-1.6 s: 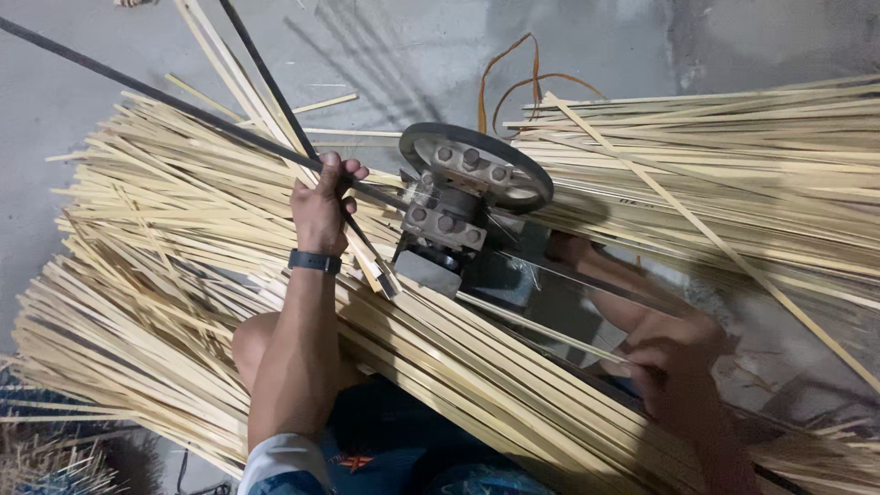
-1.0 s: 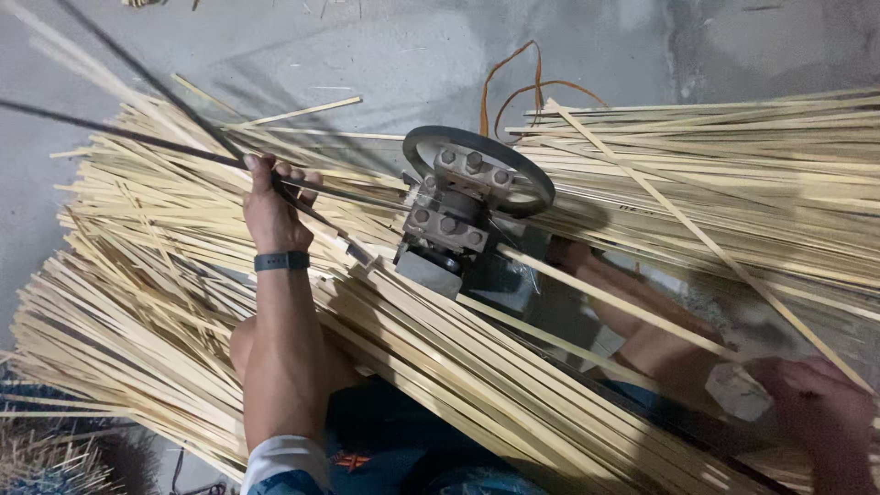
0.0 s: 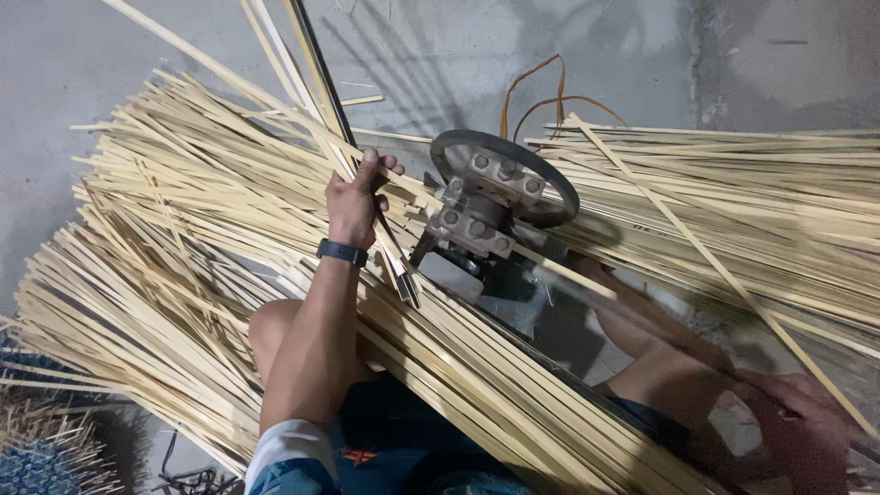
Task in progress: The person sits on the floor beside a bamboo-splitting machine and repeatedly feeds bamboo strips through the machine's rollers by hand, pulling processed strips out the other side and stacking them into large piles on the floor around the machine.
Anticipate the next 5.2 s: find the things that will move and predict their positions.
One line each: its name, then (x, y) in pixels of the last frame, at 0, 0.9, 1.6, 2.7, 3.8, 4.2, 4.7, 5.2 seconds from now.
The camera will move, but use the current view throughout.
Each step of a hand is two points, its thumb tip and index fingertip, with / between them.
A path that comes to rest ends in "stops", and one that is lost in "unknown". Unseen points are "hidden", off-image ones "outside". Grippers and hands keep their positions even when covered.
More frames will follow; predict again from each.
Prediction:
bunch of pale and dark bamboo strips: (327, 131) (300, 129) (282, 119) (303, 113) (303, 125) (211, 117) (312, 131) (315, 137)
dark bamboo strip: (770, 389) (431, 200) (200, 90) hidden hidden hidden hidden hidden
dark bamboo strip: hidden hidden (742, 379) (204, 80) hidden hidden hidden hidden
pale bamboo strip: hidden hidden hidden (725, 371) (217, 91) hidden hidden hidden
dark bamboo strip: hidden hidden hidden hidden (761, 393) (721, 379) (461, 227) (240, 101)
left hand: (371, 151)/(375, 158) (349, 145)/(347, 154) (307, 142)/(327, 149) (346, 152)/(349, 158) (342, 149)/(347, 155) (258, 140)/(283, 151) (351, 156)/(345, 150) (352, 153)/(356, 155)
right hand: (734, 393)/(741, 376) (587, 386)/(589, 376) (729, 375)/(724, 371) (720, 376)/(727, 370) (749, 385)/(749, 379) (692, 374)/(695, 347) (573, 384)/(576, 380) (658, 408)/(661, 399)

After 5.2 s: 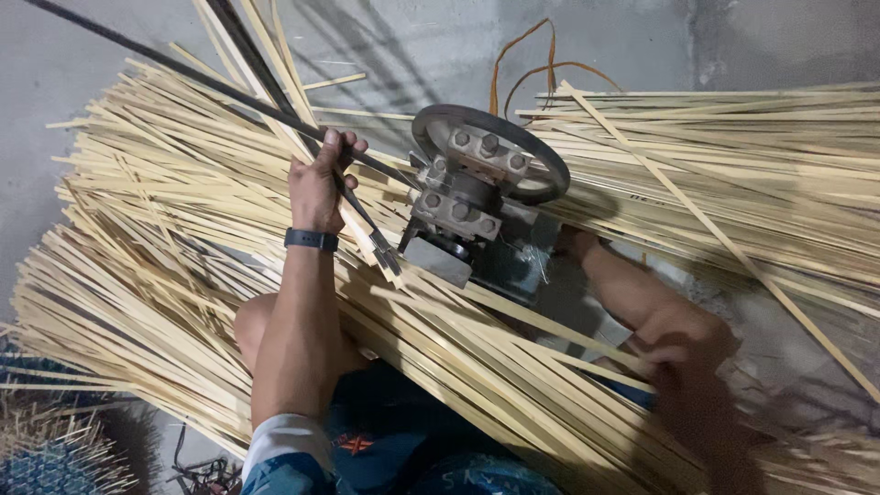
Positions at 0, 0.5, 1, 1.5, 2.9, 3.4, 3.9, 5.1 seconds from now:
bunch of pale and dark bamboo strips: (291, 117) (227, 111) (295, 120) (225, 121) (298, 104) (261, 120) (288, 112) (286, 121)
pale bamboo strip: (646, 366) (743, 333) (636, 286) (361, 147) hidden hidden hidden hidden
pale bamboo strip: hidden hidden (660, 375) (716, 372) (324, 127) hidden hidden hidden
pale bamboo strip: hidden hidden hidden hidden (748, 334) (699, 325) (386, 161) hidden
left hand: (332, 132)/(337, 135) (278, 130)/(292, 147) (351, 149)/(343, 143) (303, 143)/(291, 132) (354, 116)/(347, 117) (279, 117)/(297, 131) (342, 121)/(349, 126) (339, 136)/(332, 135)
right hand: (660, 377)/(662, 368) (764, 356)/(763, 346) (598, 357)/(604, 331) (736, 390)/(739, 373) (752, 339)/(744, 328) (638, 319)/(643, 304) (584, 372)/(587, 362) (562, 356)/(568, 344)

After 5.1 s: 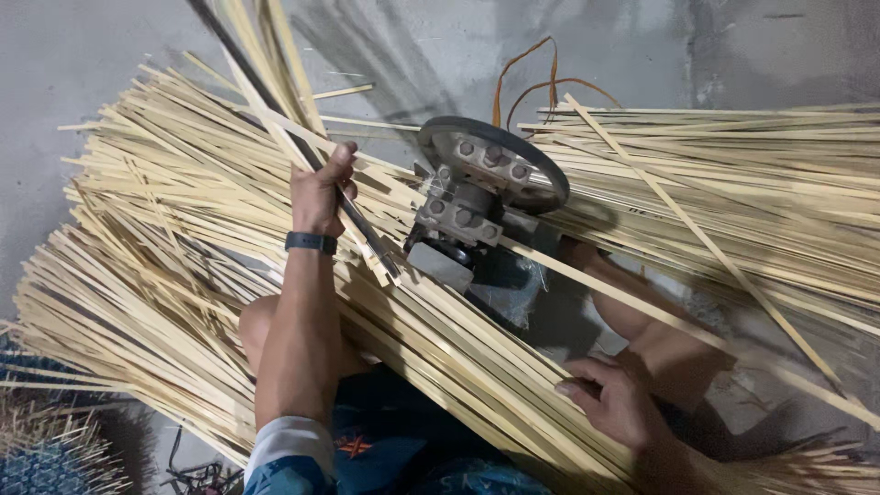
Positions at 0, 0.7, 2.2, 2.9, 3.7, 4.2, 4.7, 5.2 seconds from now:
bunch of pale and dark bamboo strips: (296, 131) (301, 123) (230, 102) (156, 368) hidden hidden hidden hidden
pale bamboo strip: (577, 275) (202, 95) hidden hidden hidden hidden hidden hidden
pale bamboo strip: hidden (732, 357) (353, 158) (353, 158) hidden hidden hidden hidden
pale bamboo strip: hidden hidden hidden hidden (724, 336) (544, 242) (346, 141) (280, 129)
left hand: (347, 146)/(340, 145) (335, 138)/(333, 143) (260, 84)/(273, 100) (238, 342)/(165, 387) (352, 119)/(355, 128) (369, 148)/(376, 143) (369, 143)/(376, 136) (295, 140)/(310, 130)
right hand: (562, 367)/(568, 356) (741, 361)/(735, 356) (569, 326)/(568, 317) (499, 208)/(494, 195) (742, 351)/(741, 338) (620, 337)/(623, 316) (595, 374)/(592, 367) (772, 387)/(765, 376)

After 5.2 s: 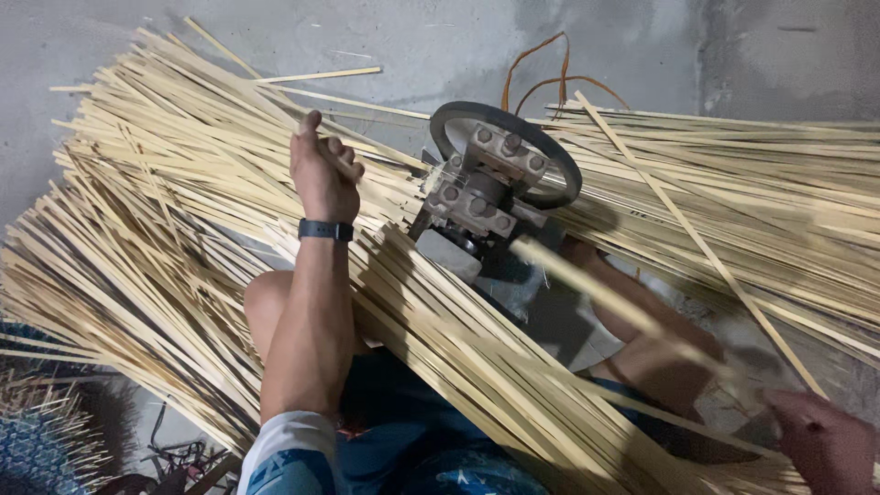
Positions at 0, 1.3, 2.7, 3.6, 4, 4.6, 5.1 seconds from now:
bunch of pale bamboo strips: hidden (325, 109) (277, 99) (329, 107) (294, 97) (293, 122) (326, 121)
pale bamboo strip: (749, 388) (231, 60) hidden hidden hidden hidden hidden
pale bamboo strip: hidden (713, 344) (208, 91) hidden hidden hidden hidden
pale bamboo strip: hidden hidden (735, 368) (337, 134) (196, 67) hidden hidden
pale bamboo strip: hidden hidden hidden (754, 397) (712, 353) (699, 343) (541, 248)
left hand: (304, 120)/(319, 110) (362, 129)/(370, 131) (295, 118)/(323, 122) (348, 123)/(362, 130) (317, 119)/(330, 122) (329, 122)/(331, 134) (351, 128)/(360, 138)
right hand: (763, 398)/(758, 387) (707, 342)/(709, 344) (756, 378)/(747, 370) (723, 389)/(721, 380) (668, 347)/(685, 341) (701, 352)/(709, 340) (542, 368)/(537, 367)

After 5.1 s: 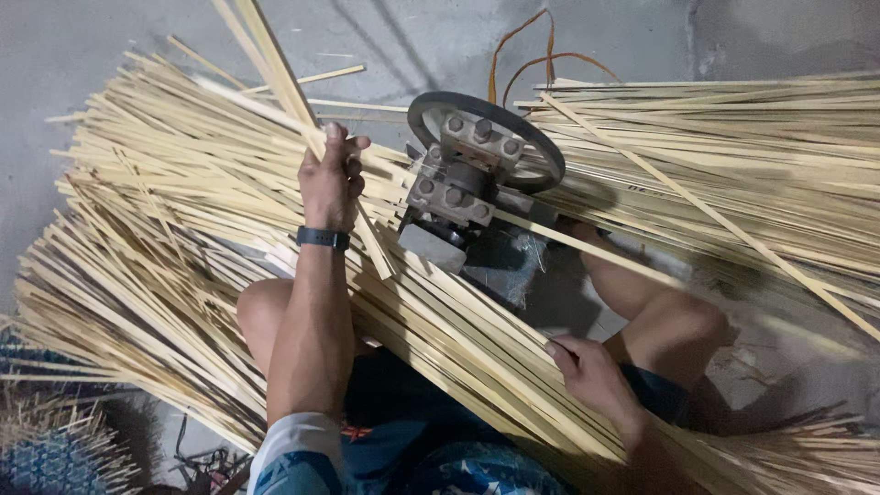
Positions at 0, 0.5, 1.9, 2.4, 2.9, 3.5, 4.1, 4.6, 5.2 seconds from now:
bunch of pale bamboo strips: (305, 121) (310, 114) (306, 105) (230, 113) (297, 101) (270, 108) (236, 106) (304, 108) (235, 106)
pale bamboo strip: (536, 230) (296, 111) hidden hidden hidden hidden hidden hidden hidden
pale bamboo strip: hidden (653, 359) (292, 103) hidden hidden hidden hidden hidden hidden
pale bamboo strip: hidden hidden (755, 334) (666, 284) (389, 152) (155, 88) hidden hidden hidden
pale bamboo strip: hidden hidden hidden hidden (622, 356) (723, 329) (675, 299) (368, 145) hidden
pale bamboo strip: hidden hidden hidden hidden hidden hidden hidden (647, 371) (719, 318)
left hand: (331, 125)/(342, 134) (340, 126)/(345, 136) (350, 118)/(354, 129) (253, 101)/(279, 117) (351, 117)/(341, 126) (300, 112)/(317, 123) (269, 107)/(277, 125) (340, 118)/(342, 126) (256, 110)/(282, 119)
right hand: (549, 351)/(545, 350) (611, 347)/(618, 345) (749, 343)/(754, 334) (629, 312)/(636, 292) (610, 345)/(609, 342) (745, 340)/(742, 329) (606, 316)/(613, 297) (586, 332)/(589, 327) (689, 316)/(694, 299)

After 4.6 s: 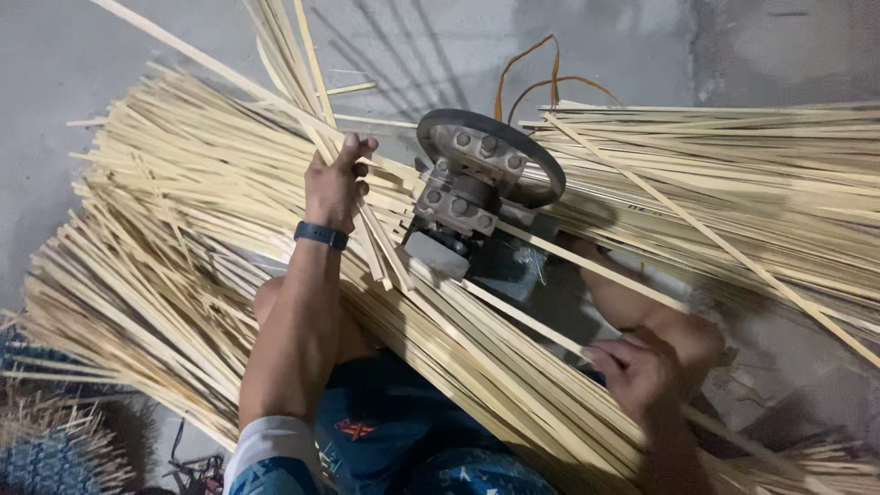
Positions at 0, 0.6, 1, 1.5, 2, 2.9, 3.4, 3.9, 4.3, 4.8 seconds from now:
bunch of pale bamboo strips: (319, 124) (253, 120) (301, 133) (323, 133) (262, 131) (297, 126) (292, 128) (318, 128) (258, 126) (321, 126)
pale bamboo strip: (646, 389) (717, 338) (547, 249) (307, 127) hidden hidden hidden hidden hidden hidden
pale bamboo strip: hidden hidden hidden (743, 374) (670, 306) (214, 97) hidden hidden hidden hidden
pale bamboo strip: hidden hidden hidden hidden hidden (701, 330) (523, 239) (250, 92) hidden hidden
pale bamboo strip: hidden hidden hidden hidden hidden hidden hidden (741, 382) (673, 325) (377, 162)
left hand: (353, 134)/(354, 142) (273, 125)/(297, 134) (340, 133)/(336, 144) (357, 137)/(358, 146) (297, 133)/(307, 147) (326, 131)/(331, 137) (343, 135)/(341, 141) (357, 134)/(358, 143) (275, 121)/(293, 133) (358, 135)/(356, 142)
right hand: (587, 348)/(590, 343) (688, 336)/(693, 319) (554, 366)/(555, 362) (746, 391)/(742, 381) (616, 334)/(618, 318) (679, 314)/(680, 300) (574, 369)/(574, 363) (722, 378)/(721, 375) (608, 318)/(610, 300) (647, 379)/(653, 356)

